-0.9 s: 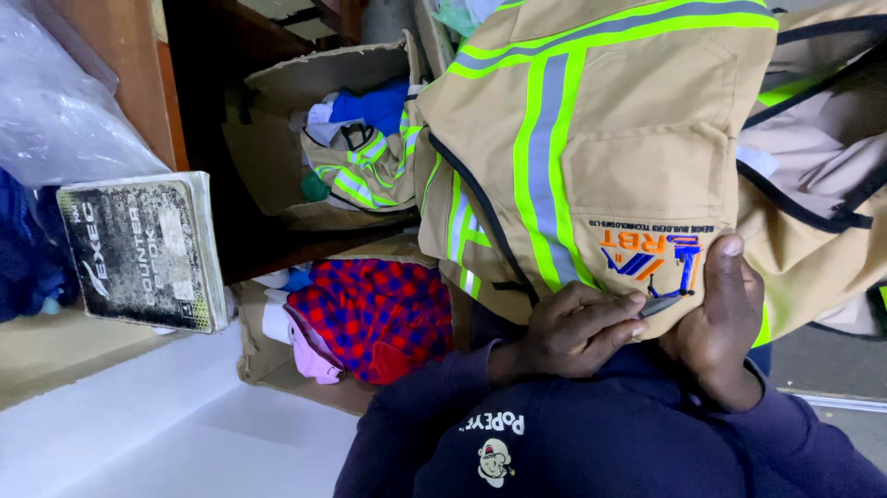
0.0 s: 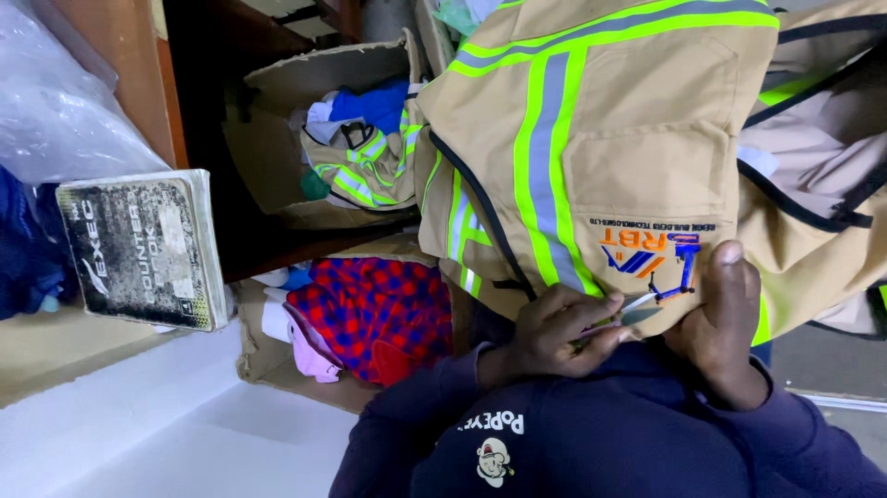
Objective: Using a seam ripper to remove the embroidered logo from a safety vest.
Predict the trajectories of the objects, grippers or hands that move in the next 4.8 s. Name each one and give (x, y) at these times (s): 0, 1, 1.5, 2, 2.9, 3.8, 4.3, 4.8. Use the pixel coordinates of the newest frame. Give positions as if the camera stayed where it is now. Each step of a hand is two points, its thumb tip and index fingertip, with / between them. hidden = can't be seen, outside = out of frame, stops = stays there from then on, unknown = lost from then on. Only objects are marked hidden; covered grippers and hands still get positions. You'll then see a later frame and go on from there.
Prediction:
small metal thread snips: (626, 313) (643, 312) (617, 304) (623, 301) (625, 302) (613, 292) (628, 294) (633, 291)
left hand: (626, 329)/(615, 296) (632, 327)/(625, 300) (615, 320)/(604, 297) (619, 318)/(610, 299) (614, 320)/(612, 294) (607, 311)/(602, 281) (615, 307)/(616, 289) (621, 310)/(620, 286)
right hand: (734, 242)/(662, 234) (713, 234)/(660, 222) (708, 233)/(662, 213) (711, 233)/(667, 219) (714, 234)/(665, 218) (710, 238)/(666, 217) (710, 237)/(678, 207) (712, 240)/(681, 205)

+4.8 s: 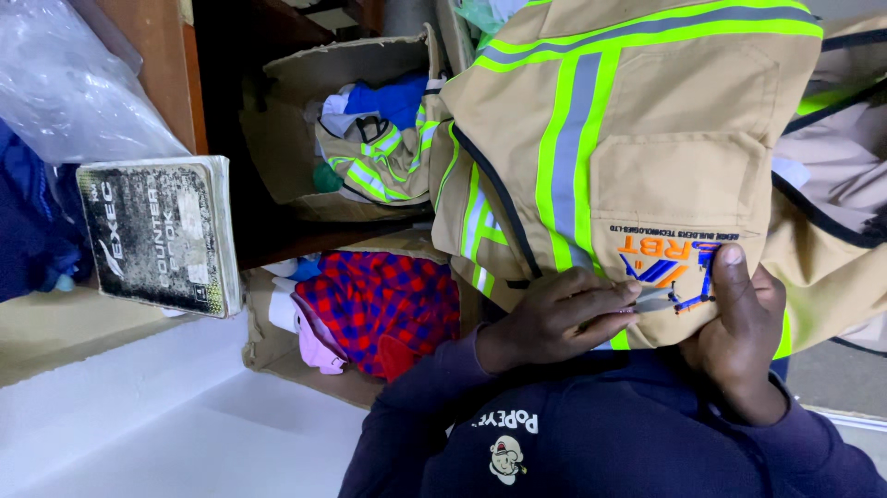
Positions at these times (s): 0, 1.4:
small metal thread snips: (646, 299) (629, 292)
left hand: (633, 318)/(634, 294) (613, 309)/(619, 283)

